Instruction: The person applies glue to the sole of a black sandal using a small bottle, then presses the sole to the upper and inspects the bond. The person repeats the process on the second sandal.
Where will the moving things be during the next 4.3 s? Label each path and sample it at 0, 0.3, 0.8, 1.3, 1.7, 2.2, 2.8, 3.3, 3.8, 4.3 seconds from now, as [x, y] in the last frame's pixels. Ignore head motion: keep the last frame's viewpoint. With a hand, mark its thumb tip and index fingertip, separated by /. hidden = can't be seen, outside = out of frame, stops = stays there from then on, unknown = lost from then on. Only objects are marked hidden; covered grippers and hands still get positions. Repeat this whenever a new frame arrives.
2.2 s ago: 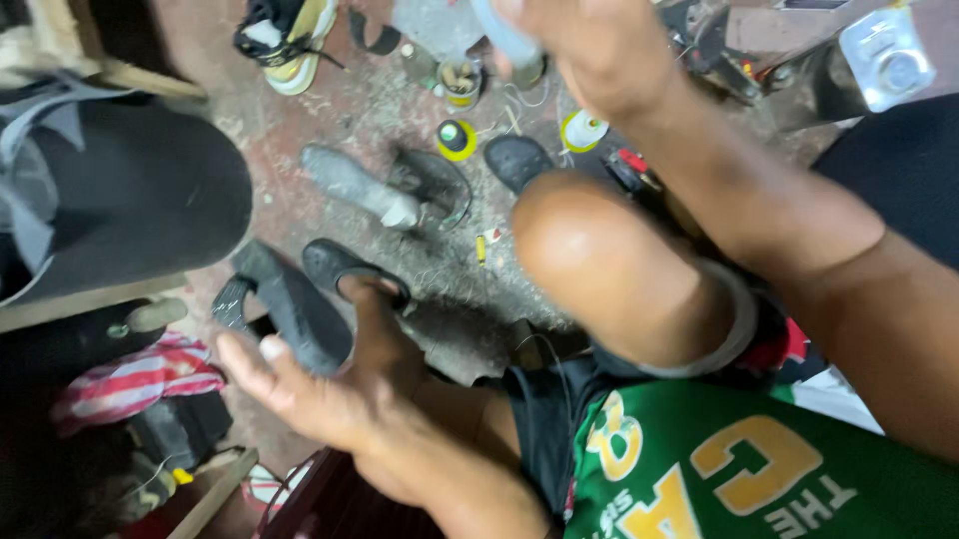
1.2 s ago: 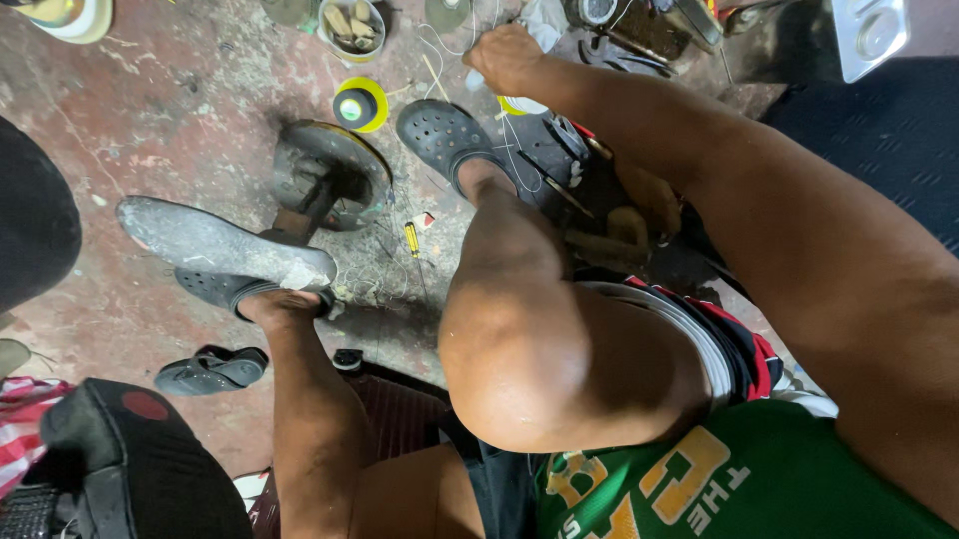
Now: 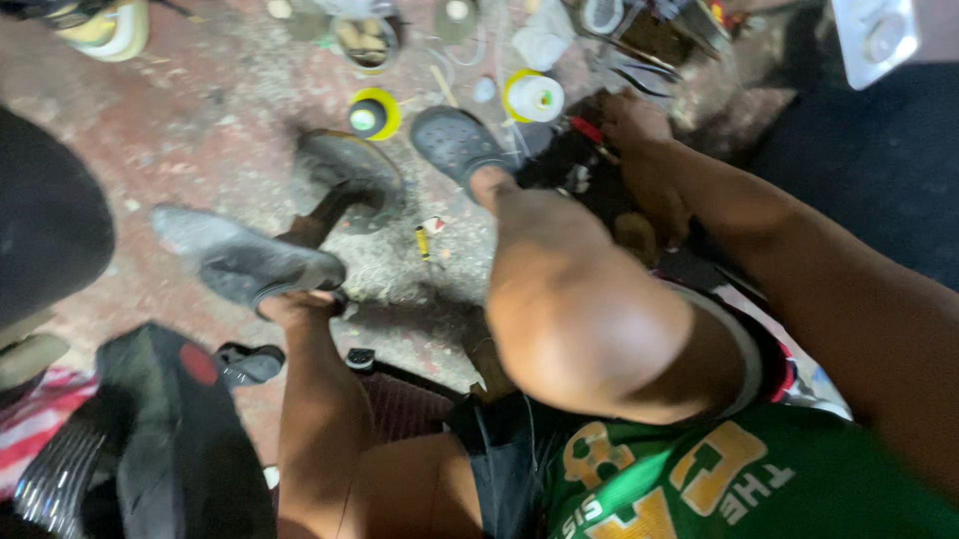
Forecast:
black sandal with studded strap: [162, 442] [198, 334] [226, 482] outside [324, 499] [295, 486] [291, 485] [282, 480] stops
small red sandpaper piece: hidden hidden hidden hidden outside [432, 488] [432, 497] hidden hidden hidden
left hand: [323, 288]/[290, 272] [202, 337]/[156, 307] outside/[172, 514] outside outside/[317, 479] [279, 518]/[250, 460] [284, 508]/[310, 464] [285, 492]/[300, 455] [281, 487]/[266, 440] [288, 499]/[247, 441]
right hand: [579, 118]/[589, 99] [603, 121]/[606, 140] [566, 166]/[557, 171] [430, 529]/[413, 517] outside [441, 499]/[429, 473] [422, 492]/[408, 484] [401, 498]/[391, 498] [423, 495]/[410, 495] [425, 511]/[404, 513]

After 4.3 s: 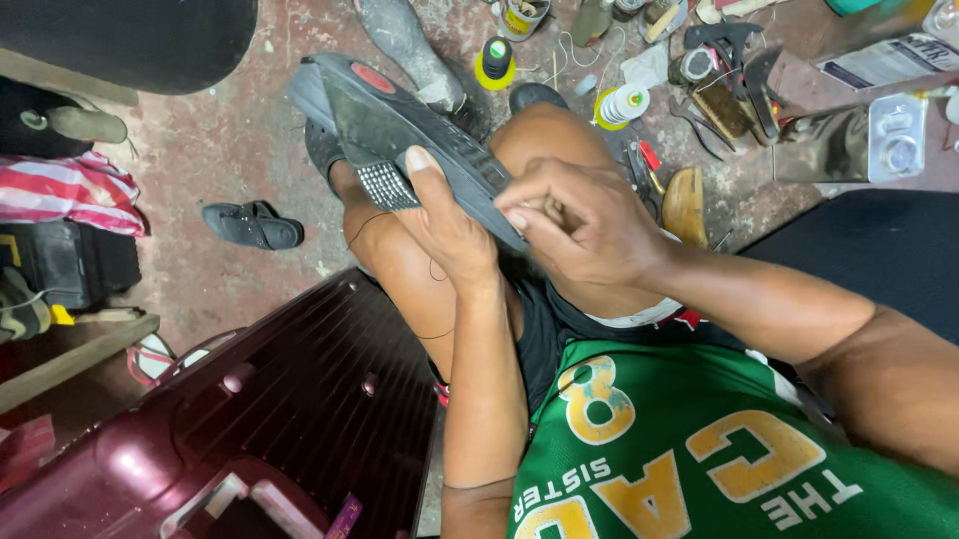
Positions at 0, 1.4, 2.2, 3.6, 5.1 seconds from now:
black sandal with studded strap: [405, 147] [419, 141] [400, 144] [387, 135] [407, 138]
left hand: [410, 155]/[392, 114] [474, 192]/[399, 148] [411, 159]/[380, 132] [420, 161]/[413, 135] [386, 134]/[396, 119]
right hand: [515, 214]/[504, 198] [488, 167]/[485, 149] [520, 227]/[512, 209] [476, 182]/[476, 170] [517, 210]/[508, 194]

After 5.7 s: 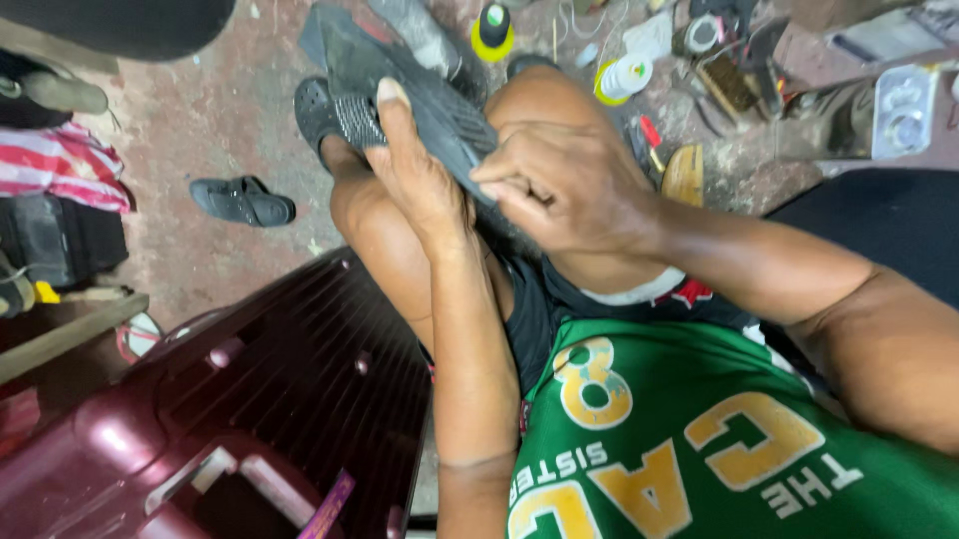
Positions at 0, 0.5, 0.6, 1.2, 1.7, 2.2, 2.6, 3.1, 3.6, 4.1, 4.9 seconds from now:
black sandal with studded strap: [411, 102] [393, 91] [406, 93] [394, 101] [404, 114] [420, 130] [419, 124] [524, 232] [520, 240] [508, 223] [531, 223]
small red sandpaper piece: hidden hidden hidden hidden hidden hidden hidden [511, 187] [566, 166] [537, 233] [534, 187]
left hand: [385, 86]/[413, 89] [389, 100]/[399, 86] [391, 101]/[402, 88] [414, 119]/[406, 97] [451, 151]/[366, 113] [393, 121]/[406, 94] [433, 166]/[425, 150] [471, 200]/[435, 143] [432, 178]/[495, 176] [469, 212]/[507, 195] [497, 194]/[512, 187]
right hand: [500, 193]/[494, 176] [502, 192]/[495, 172] [506, 197]/[498, 181] [510, 174]/[507, 156] [499, 164]/[494, 151] [527, 221]/[531, 213] [447, 253]/[427, 248] [524, 172]/[505, 158] [577, 181]/[569, 133] [552, 235]/[542, 227] [536, 220]/[535, 201]

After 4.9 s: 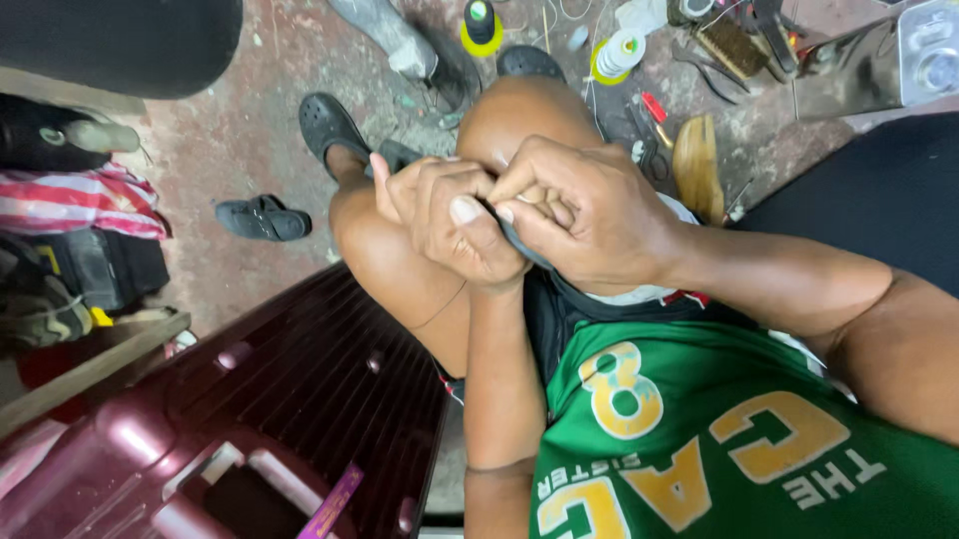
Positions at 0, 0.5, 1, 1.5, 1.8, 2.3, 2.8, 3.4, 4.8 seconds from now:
black sandal with studded strap: [506, 232] [520, 233] [468, 251] [486, 252] [492, 247] [507, 241] [459, 254] [455, 241] [421, 215]
small red sandpaper piece: [511, 196] [503, 166] [474, 224] [498, 253] [492, 250] [482, 244] [472, 239] hidden [519, 228]
left hand: [466, 208]/[490, 199] [487, 221]/[512, 186] [368, 226]/[455, 203] [407, 218]/[478, 203] [417, 205]/[486, 199] [451, 201]/[503, 194] [331, 207]/[435, 193] [329, 188]/[427, 182] [241, 124]/[341, 143]
right hand: [516, 228]/[513, 210] [516, 179]/[512, 168] [487, 233]/[479, 217] [511, 251]/[511, 236] [515, 249]/[516, 237] [521, 221]/[517, 207] [487, 242]/[474, 227] [486, 245]/[478, 235] [526, 237]/[523, 220]

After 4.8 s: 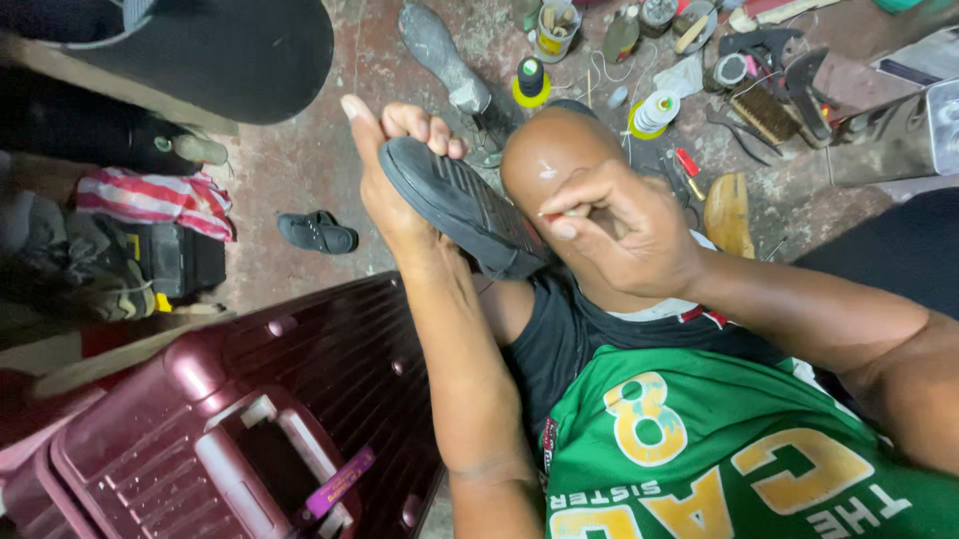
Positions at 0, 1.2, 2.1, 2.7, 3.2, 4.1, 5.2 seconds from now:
black sandal with studded strap: [465, 207] [494, 221] [489, 213] [483, 221] [488, 214] [488, 215] [471, 214]
small red sandpaper piece: [548, 220] hidden hidden [481, 187] hidden hidden [490, 211]
left hand: [333, 116]/[408, 138] [387, 147]/[457, 161] [370, 113]/[428, 132] [368, 112]/[428, 133] [369, 116]/[429, 134] [373, 117]/[434, 138] [357, 120]/[413, 138]
right hand: [554, 230]/[553, 213] [519, 222]/[508, 205] [486, 191]/[477, 175] [491, 191]/[487, 177] [480, 189]/[477, 180] [490, 190]/[481, 178] [493, 223]/[489, 209]

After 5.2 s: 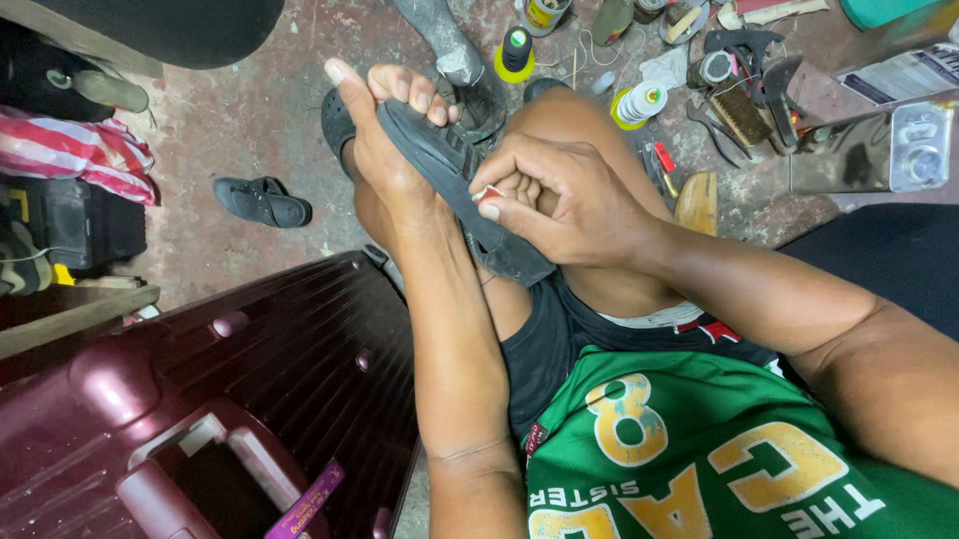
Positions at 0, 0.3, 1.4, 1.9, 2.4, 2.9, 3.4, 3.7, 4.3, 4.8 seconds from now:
black sandal with studded strap: [462, 195] [460, 193] [472, 205] [477, 205] [480, 187] [455, 185] [453, 176] [449, 179] [453, 179] [463, 188]
small red sandpaper piece: [487, 195] [476, 180] [452, 154] [435, 113] [415, 63] [456, 143] [453, 141] [457, 146] [465, 155] [471, 162]
left hand: [329, 74]/[397, 101] [326, 69]/[398, 98] [334, 76]/[411, 107] [340, 74]/[418, 109] [331, 62]/[416, 97] [314, 39]/[384, 76] [320, 36]/[387, 70] [332, 41]/[389, 68] [330, 44]/[395, 71] [346, 48]/[394, 75]
right hand: [490, 209]/[487, 192] [477, 197]/[485, 178] [456, 161]/[465, 150] [459, 159]/[465, 146] [426, 88]/[437, 78] [452, 161]/[458, 141] [455, 164]/[463, 148] [469, 185]/[474, 171] [414, 85]/[420, 72] [459, 167]/[467, 147]

